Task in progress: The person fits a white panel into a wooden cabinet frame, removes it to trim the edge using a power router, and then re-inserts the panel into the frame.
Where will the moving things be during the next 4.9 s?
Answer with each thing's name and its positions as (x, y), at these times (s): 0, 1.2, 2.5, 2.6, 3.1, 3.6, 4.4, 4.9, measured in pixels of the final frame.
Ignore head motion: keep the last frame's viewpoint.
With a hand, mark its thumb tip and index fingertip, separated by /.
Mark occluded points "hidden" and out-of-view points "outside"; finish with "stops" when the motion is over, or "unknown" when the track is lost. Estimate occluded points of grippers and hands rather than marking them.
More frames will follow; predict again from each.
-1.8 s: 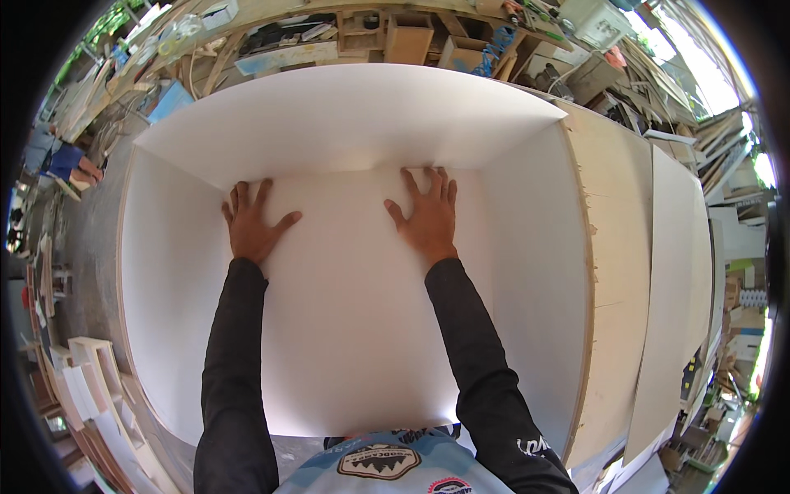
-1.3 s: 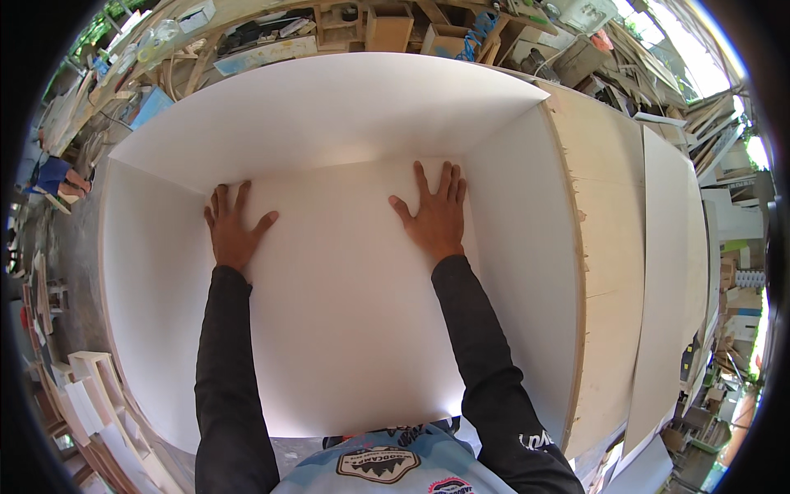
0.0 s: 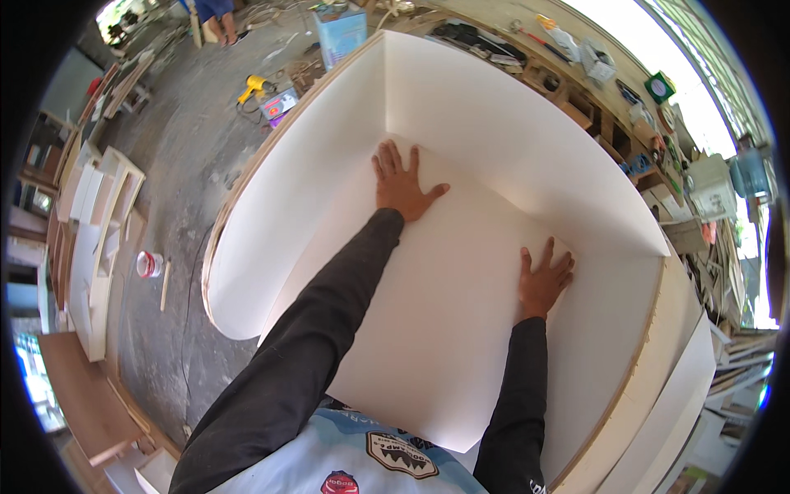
large white laminate panel: (413, 290) (410, 290) (433, 299) (433, 298) (436, 302) (434, 297) (426, 294) (427, 292)
left hand: (446, 187)/(412, 144) (408, 280)/(382, 226) (434, 218)/(416, 165) (434, 221)/(416, 166) (438, 222)/(420, 168) (438, 224)/(420, 170) (450, 236)/(428, 177) (439, 161)/(396, 132)
right hand: (523, 251)/(553, 240) (526, 250)/(556, 238) (463, 349)/(502, 338) (474, 332)/(513, 322) (507, 280)/(545, 273) (444, 392)/(486, 383) (509, 257)/(540, 243) (522, 243)/(555, 236)

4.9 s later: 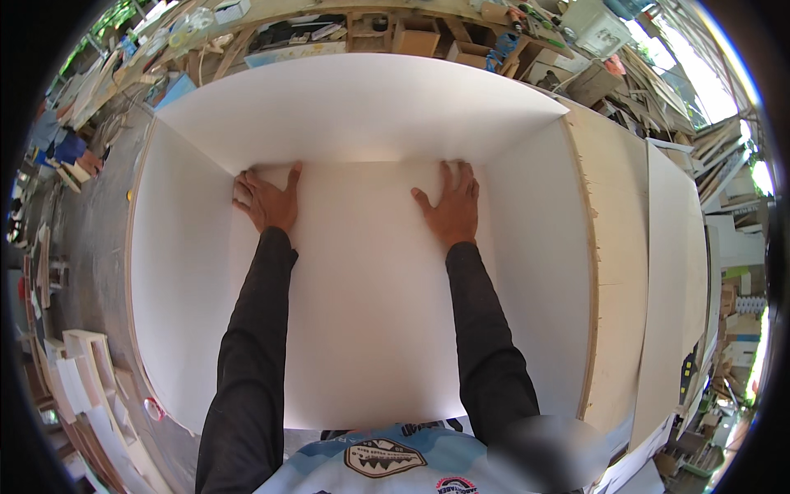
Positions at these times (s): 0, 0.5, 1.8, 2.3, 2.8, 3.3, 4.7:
narrower white laminate sheet: (360, 109) (360, 109) (340, 111) (336, 107) (367, 114) (352, 112) (341, 115)
left hand: (297, 170)/(248, 171) (280, 177)/(237, 175) (301, 180)/(241, 176) (302, 178)/(240, 172) (284, 173)/(228, 170) (277, 172)/(216, 164) (286, 167)/(216, 165)
right hand: (417, 192)/(446, 163) (428, 183)/(472, 162) (363, 82)/(365, 59) (373, 79)/(370, 56) (459, 160)/(501, 152) (455, 101)/(536, 118) (473, 127)/(490, 114)

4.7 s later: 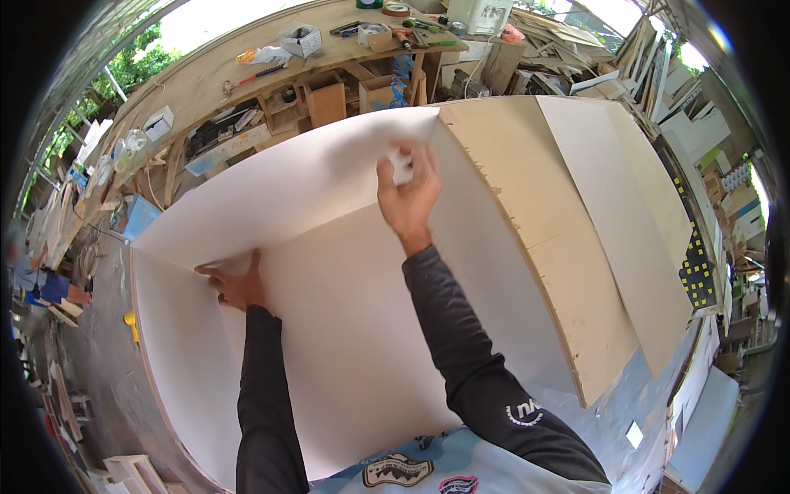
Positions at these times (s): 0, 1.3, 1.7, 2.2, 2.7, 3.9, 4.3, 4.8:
large white laminate panel: (339, 340) (339, 340) (339, 340) (339, 340) (339, 340) (339, 340) (365, 335) (356, 338)
narrower white laminate sheet: (284, 191) (295, 178) (308, 182) (325, 187) (457, 148) (621, 220) stops
left hand: (254, 253)/(196, 270) (272, 247)/(213, 265) (274, 247)/(230, 258) (258, 256)/(230, 258) (253, 261)/(238, 258) (285, 264)/(239, 266) (283, 263)/(238, 264) (278, 272)/(234, 271)
right hand: (382, 162)/(393, 144) (411, 126)/(418, 124) (399, 138)/(411, 135) (428, 169)/(437, 172) (653, 230)/(651, 232) (726, 358)/(732, 332) (364, 256)/(377, 221) (381, 226)/(406, 205)

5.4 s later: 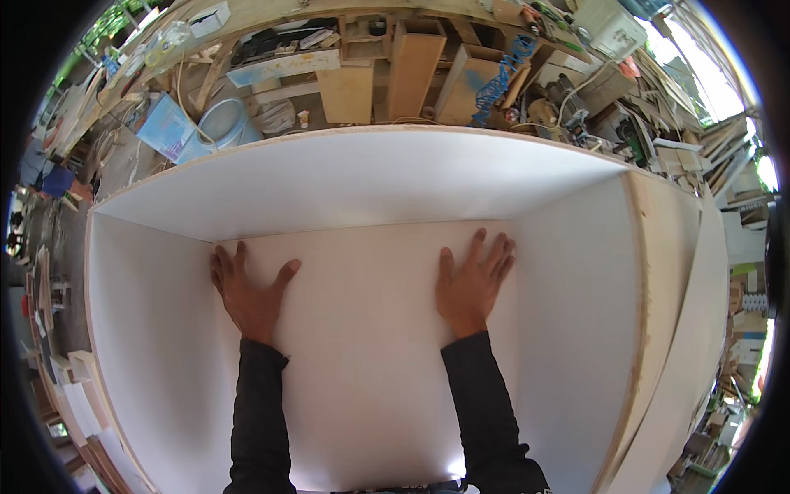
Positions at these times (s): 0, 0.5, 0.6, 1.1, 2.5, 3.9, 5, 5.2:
large white laminate panel: (364, 352) (371, 350) (371, 351) (367, 353) (372, 326) outside outside outside
left hand: (292, 263)/(238, 245) (295, 273)/(249, 256) (296, 273)/(251, 256) (303, 272)/(256, 256) (321, 451)/(310, 449) outside outside outside

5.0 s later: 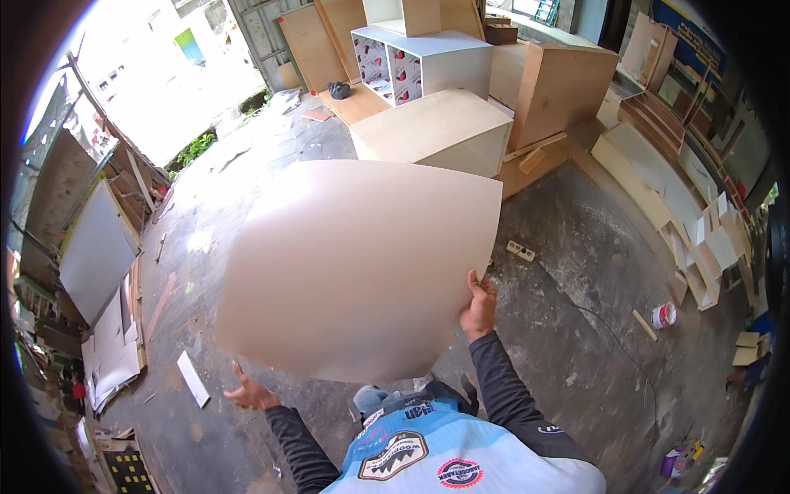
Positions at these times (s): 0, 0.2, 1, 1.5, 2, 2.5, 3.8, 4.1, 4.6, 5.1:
large white laminate panel: (364, 266) (341, 223) (376, 145) (400, 151) (406, 147) (405, 144) (405, 147) stops
left hand: (234, 365)/(225, 393) (253, 332)/(264, 334) (322, 164)/(321, 158) (352, 158)/(351, 162) (358, 162)/(350, 168) (358, 157)/(348, 161) (356, 154)/(343, 157) (348, 141)/(332, 130) (344, 140)/(337, 132) (342, 142)/(330, 137)
right hand: (473, 271)/(468, 262) (439, 222)/(436, 217) (437, 160)/(438, 163) (438, 170)/(439, 175) (438, 165)/(449, 170) (426, 168)/(437, 170) (379, 194)/(385, 193) stops

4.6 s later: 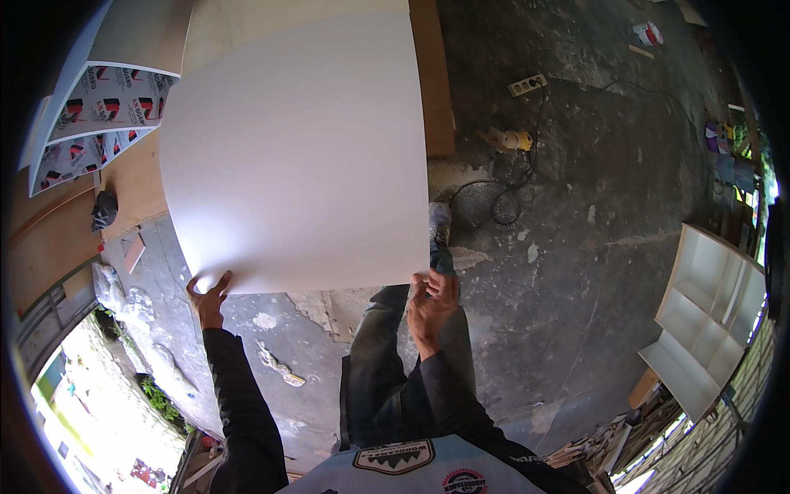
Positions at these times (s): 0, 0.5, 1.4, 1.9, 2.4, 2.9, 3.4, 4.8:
left hand: (226, 274)/(199, 275) (225, 273)/(205, 285) (231, 269)/(224, 281) (231, 268)/(230, 279) (229, 267)/(234, 276) (229, 268)/(238, 280) (229, 268)/(241, 280) (393, 100)/(374, 66)

